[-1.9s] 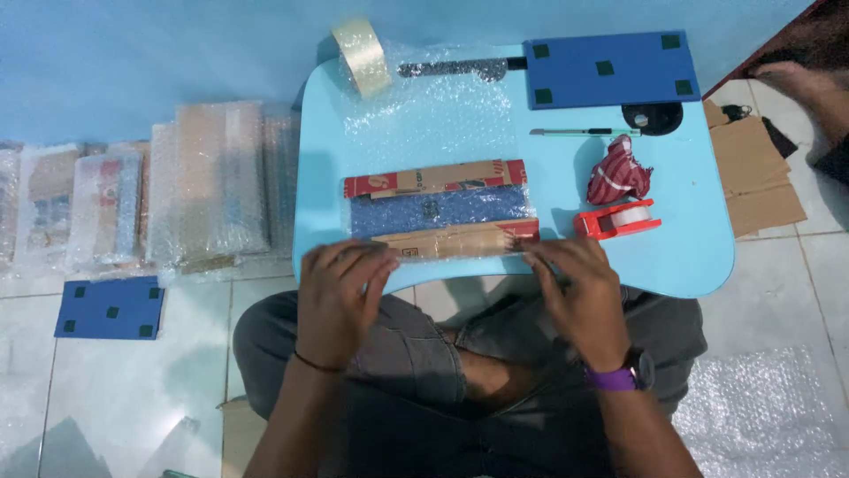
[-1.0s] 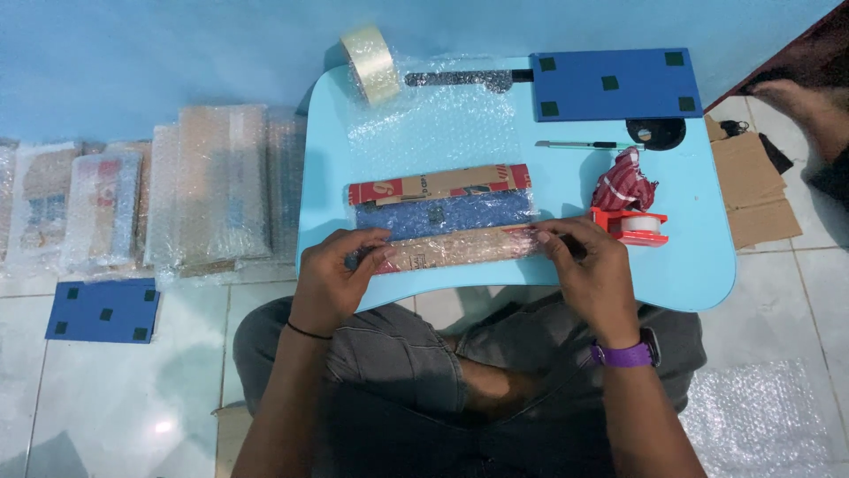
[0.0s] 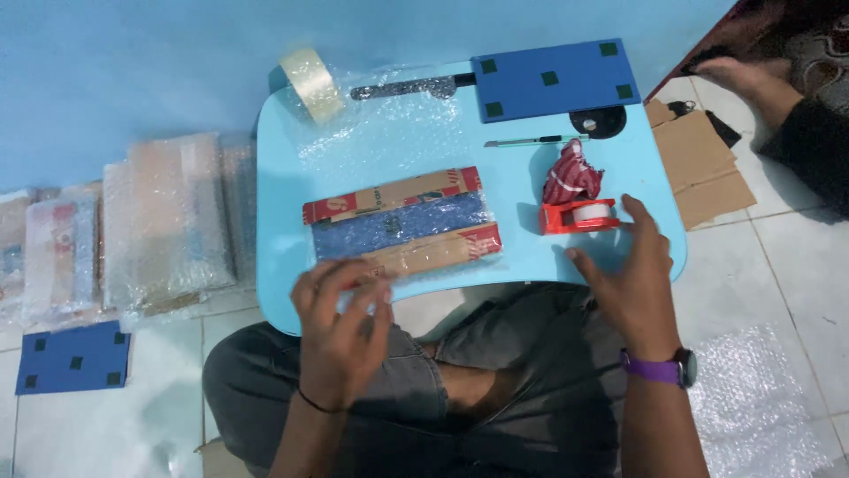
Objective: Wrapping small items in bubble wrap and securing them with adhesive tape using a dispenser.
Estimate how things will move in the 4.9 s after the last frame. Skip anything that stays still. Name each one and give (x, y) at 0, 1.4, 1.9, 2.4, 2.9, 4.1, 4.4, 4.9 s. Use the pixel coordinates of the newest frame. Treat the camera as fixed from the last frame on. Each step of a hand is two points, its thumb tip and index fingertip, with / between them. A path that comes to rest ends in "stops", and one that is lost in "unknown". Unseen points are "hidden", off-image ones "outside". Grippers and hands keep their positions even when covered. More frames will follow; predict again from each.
red tape dispenser: (580, 216) (615, 233) (608, 246) (602, 248) (611, 256) (599, 252) stops
left hand: (384, 299)/(384, 283) (605, 311)/(592, 262) (606, 287)/(623, 193) (597, 282)/(612, 194) (599, 280)/(634, 220) (590, 279)/(612, 205) stops
right hand: (571, 260)/(623, 198) (629, 265)/(624, 262) (616, 257)/(619, 264) (614, 257)/(607, 276) (634, 261)/(619, 273) (616, 296)/(600, 314) (612, 295)/(594, 311) (605, 285)/(593, 307)

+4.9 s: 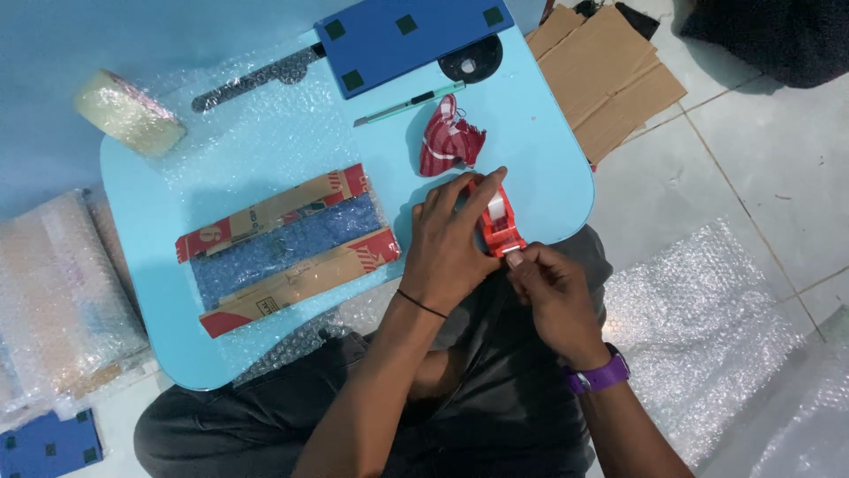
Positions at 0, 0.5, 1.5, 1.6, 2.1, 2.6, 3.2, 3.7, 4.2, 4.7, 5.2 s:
bubble wrap sheet: (265, 206) (265, 206) (265, 206) (265, 206) (265, 206) (273, 216) (272, 197) (262, 192) (264, 189) (270, 185) (274, 182)
piece of clear tape: (513, 254) (522, 310) (424, 407) (418, 401) (374, 416) (444, 344) (353, 371) (232, 295) (234, 284) (243, 278) (249, 271)
left hand: (500, 251)/(501, 166) (522, 277)/(489, 153) (393, 432)/(384, 425) (381, 433)/(368, 424) (354, 436)/(337, 430) (295, 367)/(265, 325) (251, 314)/(248, 300) (218, 305)/(227, 289) (209, 304)/(213, 288) stops
right hand: (512, 257)/(507, 283) (542, 302)/(529, 319) (446, 405)/(447, 398) (454, 391)/(454, 380) (398, 413)/(398, 409) (453, 349)/(451, 341) (369, 391)/(372, 377) (265, 301)/(270, 302) (259, 281)/(276, 284) (257, 280)/(283, 277) (270, 262)/(259, 247)

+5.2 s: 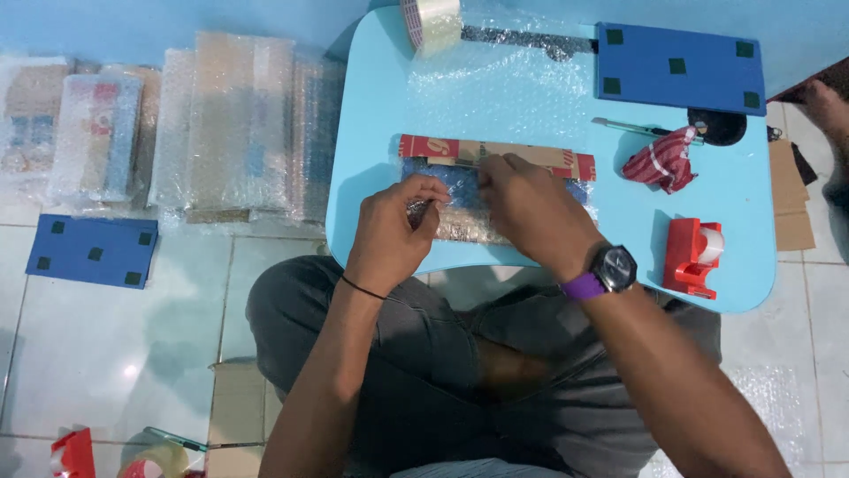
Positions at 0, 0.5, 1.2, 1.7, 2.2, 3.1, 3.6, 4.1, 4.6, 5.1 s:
red tape dispenser: (692, 256) (692, 256) (692, 256) (702, 270) (702, 275) (690, 269) (685, 266) (686, 268) (696, 247) (696, 247)
piece of clear tape: (463, 194) (482, 201) hidden hidden hidden hidden hidden hidden hidden hidden
piece of clear tape: hidden hidden hidden hidden hidden (696, 307) (696, 307) (665, 325) (687, 366) (665, 377)
left hand: (434, 204)/(449, 193) (452, 235)/(466, 210) (617, 363)/(651, 334) (658, 306)/(736, 225) (673, 303)/(730, 231) (672, 300)/(726, 232) (670, 298)/(722, 231) (680, 307)/(715, 234) (706, 319)/(736, 235) (672, 391)/(675, 387)
right hand: (490, 197)/(484, 178) (503, 217)/(522, 185) (673, 305)/(773, 283) (679, 299)/(691, 296) (726, 292)/(700, 303) (705, 308)/(673, 320) (701, 312)/(674, 322) (686, 331)/(660, 329) (690, 369)/(670, 373) (633, 385)/(621, 364)

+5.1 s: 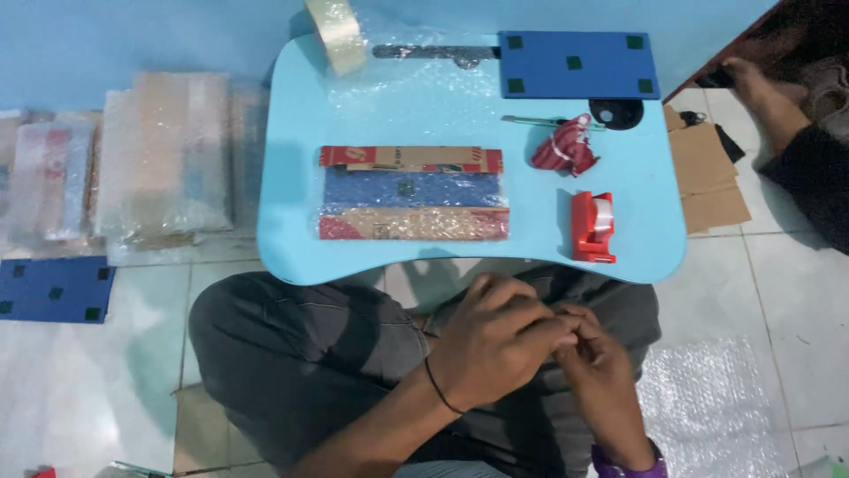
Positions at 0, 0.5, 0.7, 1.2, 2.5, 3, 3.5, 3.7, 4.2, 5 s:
piece of clear tape: (570, 332) (516, 322) (511, 318) (519, 306) (475, 200) (471, 196) (471, 189) (469, 188) (470, 183) hidden
left hand: (563, 338)/(565, 333) (504, 330)/(502, 321) (496, 329)/(496, 315) (494, 328)/(502, 301) (461, 201)/(464, 204) (459, 197)/(463, 198) (456, 193)/(459, 196) (455, 192)/(458, 194) (435, 169)/(458, 145) (473, 299)/(472, 253)
right hand: (556, 349)/(544, 330) (523, 333)/(522, 330) (524, 332)/(520, 296) (535, 311)/(542, 302) (493, 219)/(476, 178) (485, 214)/(475, 176) (484, 190)/(478, 171) (484, 191)/(486, 180) (446, 240)/(474, 187) (658, 268)/(642, 257)

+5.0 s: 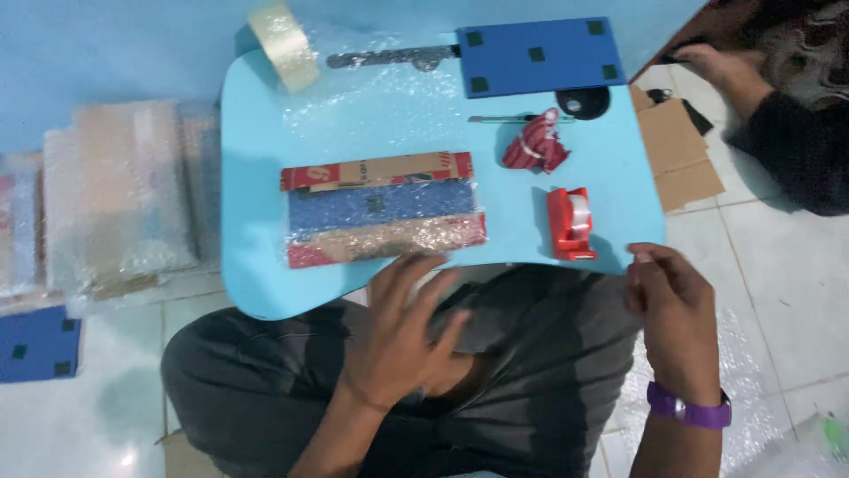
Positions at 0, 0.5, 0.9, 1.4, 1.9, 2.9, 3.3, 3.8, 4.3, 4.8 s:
red tape dispenser: (572, 222) (585, 231) (581, 230) (580, 228) (577, 226) (548, 225) stops
piece of clear tape: hidden hidden hidden (583, 271) (566, 289) (448, 333) (431, 286) (293, 209) (301, 207) (290, 218)
left hand: (463, 315)/(457, 270) (565, 271)/(590, 177) (565, 267)/(592, 181) (567, 262)/(590, 188) (561, 259)/(591, 177) (425, 352)/(423, 348) (343, 310)/(321, 267) (345, 273)/(328, 236) (347, 268)/(332, 231) (349, 267)/(341, 238)
right hand: (645, 264)/(628, 253) (607, 234)/(600, 248) (600, 240)/(593, 275) (590, 282)/(583, 309) (576, 310)/(564, 321) (468, 362)/(463, 297) (437, 293)/(431, 287) (301, 217)/(314, 214) (307, 210)/(327, 211) (301, 223)/(318, 224)

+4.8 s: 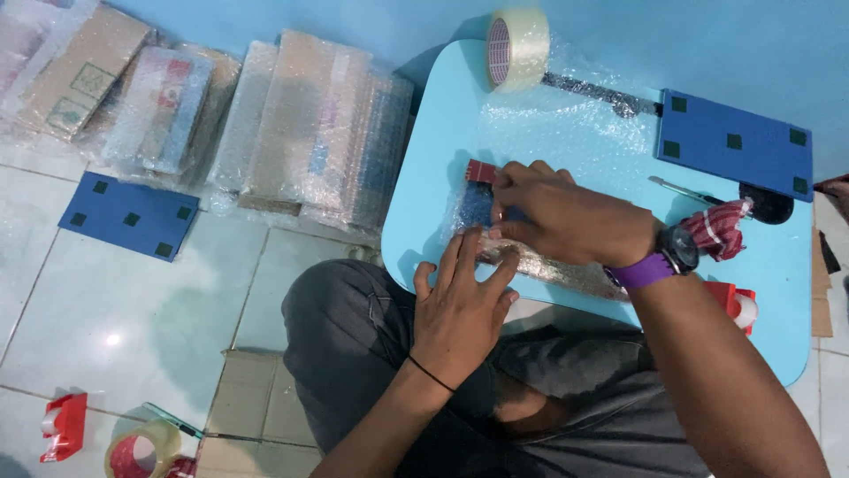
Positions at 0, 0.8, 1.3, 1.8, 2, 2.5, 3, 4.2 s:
blue board in folded cardboard: (550, 230) (557, 226) (561, 233) (550, 241) (546, 236) (543, 259) (551, 320) (569, 318)
bubble wrap sheet: (564, 167) (565, 162) (571, 171) (563, 183) (558, 180) (553, 196) (557, 244) (563, 241)
left hand: (515, 286)/(515, 254) (514, 294)/(485, 239) (505, 302)/(487, 242) (501, 300)/(496, 234) (505, 302)/(502, 243) (477, 311)/(510, 272) (498, 369)/(506, 341) (558, 262)/(572, 190)
right hand: (501, 229)/(509, 235) (502, 211)/(501, 211) (496, 233)/(499, 218) (533, 288)/(536, 241) (508, 301)/(525, 253) (547, 325)/(548, 285) (567, 390)/(571, 353) (618, 358)/(589, 306)

